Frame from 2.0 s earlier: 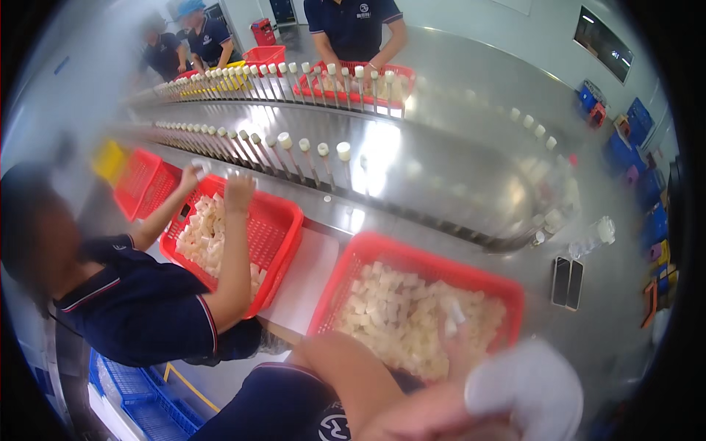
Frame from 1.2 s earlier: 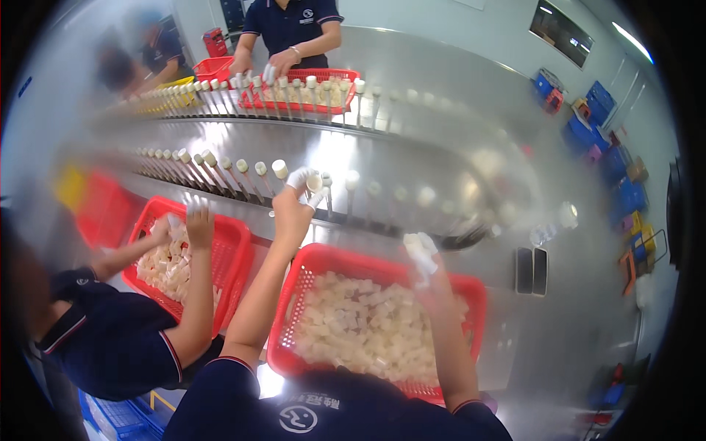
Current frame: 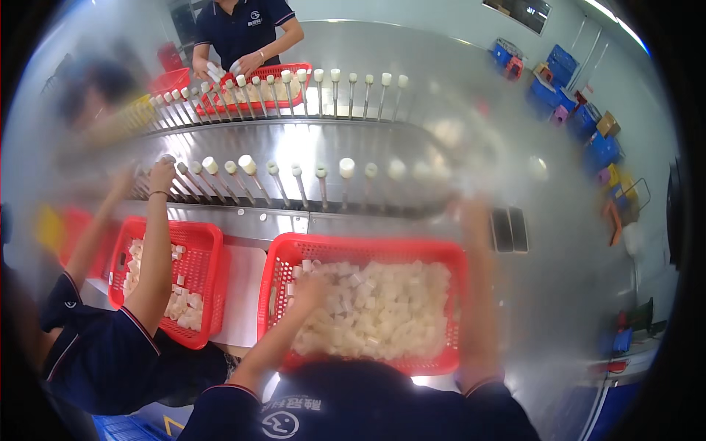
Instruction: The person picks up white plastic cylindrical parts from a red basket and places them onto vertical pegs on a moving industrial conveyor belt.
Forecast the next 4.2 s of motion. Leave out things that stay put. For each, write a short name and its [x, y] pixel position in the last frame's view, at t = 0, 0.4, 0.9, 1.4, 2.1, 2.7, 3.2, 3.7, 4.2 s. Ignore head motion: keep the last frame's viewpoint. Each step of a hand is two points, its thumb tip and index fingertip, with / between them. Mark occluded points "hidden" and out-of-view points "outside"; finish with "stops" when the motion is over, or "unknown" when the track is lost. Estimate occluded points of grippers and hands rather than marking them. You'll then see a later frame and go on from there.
handful of white plastic caps: hidden [444, 219] [448, 171] [443, 207] [433, 258] [404, 171] [454, 179] hidden hidden
handful of white plastic caps: hidden hidden hidden [351, 280] [393, 333] [341, 231] [360, 158] [345, 178] [297, 165]
left hand: [331, 288]/[332, 281] [336, 308]/[336, 304] [352, 301]/[353, 297] [357, 290]/[358, 268] [400, 338]/[401, 324] [334, 221]/[347, 223] [361, 153]/[350, 156] [351, 177]/[352, 166] [307, 172]/[297, 159]
right hand: [452, 185]/[449, 173] [437, 221]/[439, 206] [442, 185]/[446, 171] [480, 187]/[484, 172] [432, 263]/[434, 249] [401, 180]/[406, 171] [440, 195]/[446, 181] [381, 307]/[380, 301] [388, 306]/[385, 304]

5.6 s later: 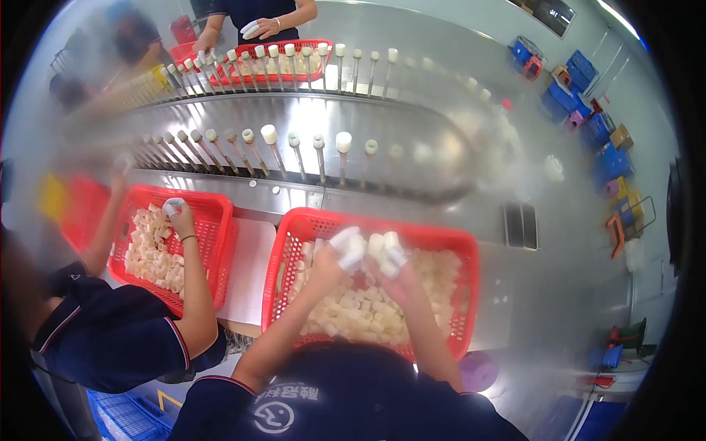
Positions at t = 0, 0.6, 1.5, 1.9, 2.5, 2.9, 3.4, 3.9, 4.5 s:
handful of white plastic caps: [383, 245] [393, 253] [402, 258] [439, 201] [456, 163] [469, 229] [409, 225] [455, 146] [455, 239]
handful of white plastic caps: [350, 249] [338, 246] [318, 148] [370, 146] [342, 236] [305, 229] [308, 240] [309, 249] [271, 214]
left hand: [358, 250]/[353, 228] [325, 229]/[347, 230] [322, 141]/[325, 140] [375, 137]/[373, 141] [345, 221]/[351, 213] [311, 240]/[311, 211] [342, 139]/[339, 133] [306, 230]/[314, 226] [272, 214]/[271, 196]
right hand: [391, 248]/[384, 236] [396, 248]/[394, 235] [407, 257]/[403, 250] [431, 200]/[434, 191] [451, 172]/[453, 162] [468, 226]/[470, 212] [409, 232]/[407, 211] [440, 164]/[445, 150] [456, 228]/[449, 231]

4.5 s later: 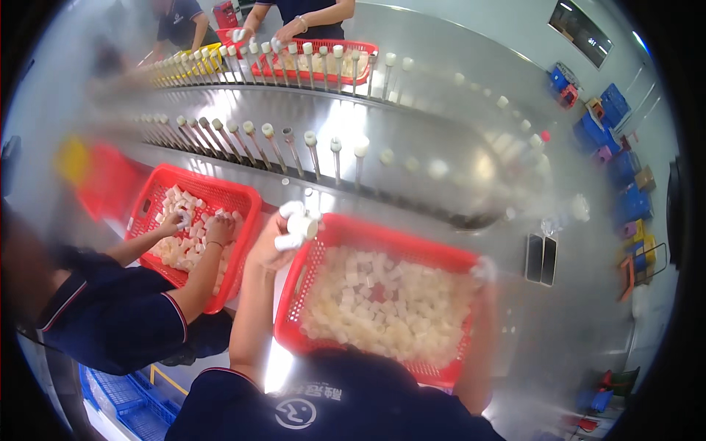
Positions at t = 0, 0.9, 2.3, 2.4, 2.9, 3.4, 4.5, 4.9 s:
handful of white plastic caps: [482, 270] [429, 168] hidden hidden hidden hidden hidden hidden
handful of white plastic caps: hidden hidden [356, 296] [356, 296] [361, 305] [350, 139] [392, 264] [347, 176]
handful of white plastic caps: hidden hidden hidden hidden hidden hidden [417, 262] [420, 279]
left hand: [305, 226]/[305, 206] [365, 263]/[366, 250] [362, 292]/[368, 285] [357, 287]/[366, 281] [368, 311]/[376, 303] [354, 150]/[348, 141] [401, 266]/[400, 245] [359, 182]/[352, 163]
right hand: [486, 259]/[477, 261] [414, 172]/[426, 164] [409, 293]/[420, 283] [397, 298]/[408, 286] [383, 307]/[381, 292] [379, 312]/[383, 298] [401, 273]/[411, 253] [427, 270]/[422, 261]

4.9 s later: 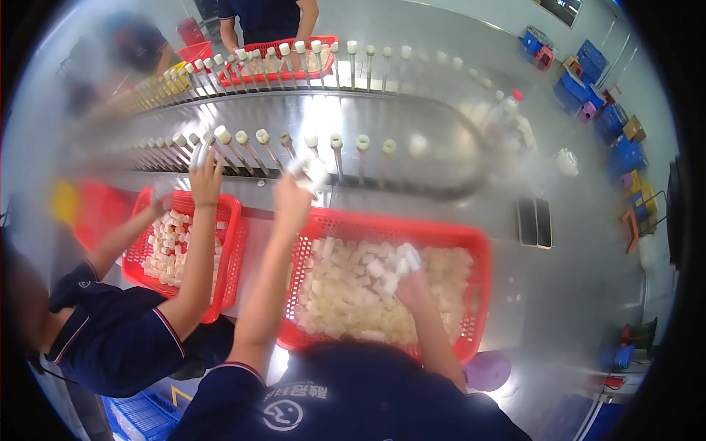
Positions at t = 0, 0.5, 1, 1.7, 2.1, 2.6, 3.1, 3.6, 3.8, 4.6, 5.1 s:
handful of white plastic caps: [309, 171] [330, 186] [354, 203] [338, 168] hidden hidden hidden hidden hidden hidden hidden
handful of white plastic caps: [404, 262] [414, 247] [400, 234] [409, 234] [396, 156] [416, 140] [451, 256] [430, 210] [412, 145] [476, 156] hidden
handful of white plastic caps: hidden hidden hidden hidden [323, 281] [315, 273] [272, 168] [326, 143] hidden hidden hidden
left hand: [321, 175]/[311, 157] [329, 132]/[325, 131] [357, 205]/[350, 178] [343, 182]/[336, 166] [329, 287]/[333, 271] [324, 285]/[326, 262] [289, 174]/[278, 152] [331, 167]/[324, 154] [360, 216]/[350, 188] [385, 286]/[382, 272] [369, 308]/[368, 303]
right hand: [409, 252]/[404, 244] [417, 251]/[420, 228] [394, 235]/[402, 212] [402, 241]/[414, 222] [382, 171]/[396, 157] [424, 140]/[423, 137] [448, 250]/[448, 246] [418, 222]/[430, 196] [412, 157]/[417, 138] [458, 173]/[468, 163] [403, 290]/[410, 284]

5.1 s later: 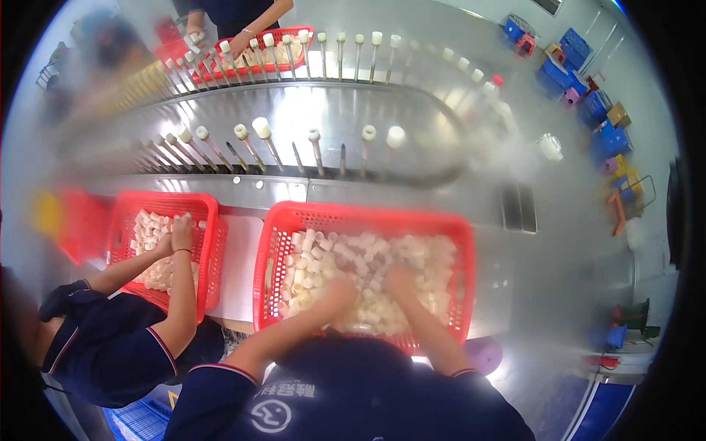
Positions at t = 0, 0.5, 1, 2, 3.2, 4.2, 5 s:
handful of white plastic caps: hidden [316, 265] [289, 258] [272, 118] [322, 259] [329, 124] hidden
handful of white plastic caps: hidden hidden hidden [387, 288] [448, 123] [425, 240] [406, 316]
left hand: [350, 298]/[349, 293] [313, 256]/[324, 256] [279, 255]/[298, 246] [266, 122]/[266, 113] [321, 257]/[325, 246] [336, 149]/[329, 144] [365, 313]/[364, 304]
right hand: [384, 279]/[390, 272] [361, 274]/[364, 261] [352, 286]/[346, 276] [386, 277]/[378, 265] [451, 141]/[447, 132] [433, 236]/[422, 222] [406, 333]/[393, 318]

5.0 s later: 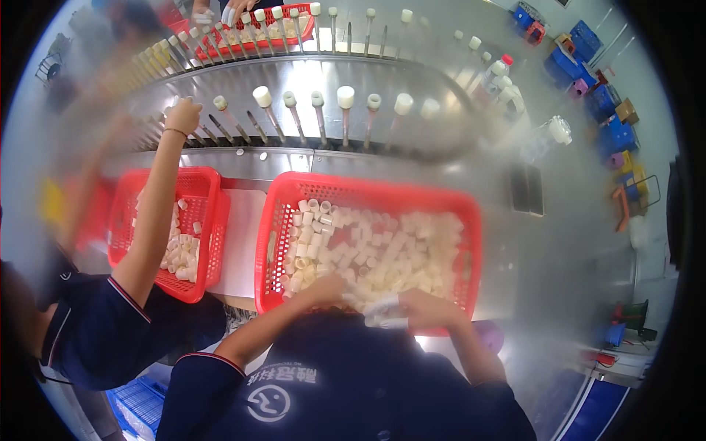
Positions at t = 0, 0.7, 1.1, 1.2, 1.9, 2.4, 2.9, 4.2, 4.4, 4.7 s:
handful of white plastic caps: [384, 310] [459, 123] [437, 215] [418, 230] [437, 175] [469, 113] [502, 124] [497, 141] [462, 215] [406, 218]
handful of white plastic caps: hidden [321, 248] [318, 224] [309, 211] [316, 105] [342, 178] [308, 184] [278, 186] [222, 150] [224, 100]
left hand: [349, 301]/[348, 290] [320, 235]/[328, 235] [324, 228]/[324, 213] [313, 212]/[313, 197] [323, 113]/[316, 90] [352, 181]/[347, 169] [320, 184]/[320, 169] [289, 197]/[284, 176] [235, 148]/[225, 135] [237, 99]/[225, 87]
right hand: [383, 328]/[370, 310] [448, 124]/[455, 113] [448, 199]/[445, 195] [424, 218]/[423, 212] [425, 181]/[434, 163] [468, 118]/[468, 104] [482, 129]/[485, 119] [491, 146]/[503, 134] [469, 200]/[464, 194] [401, 223]/[407, 208]

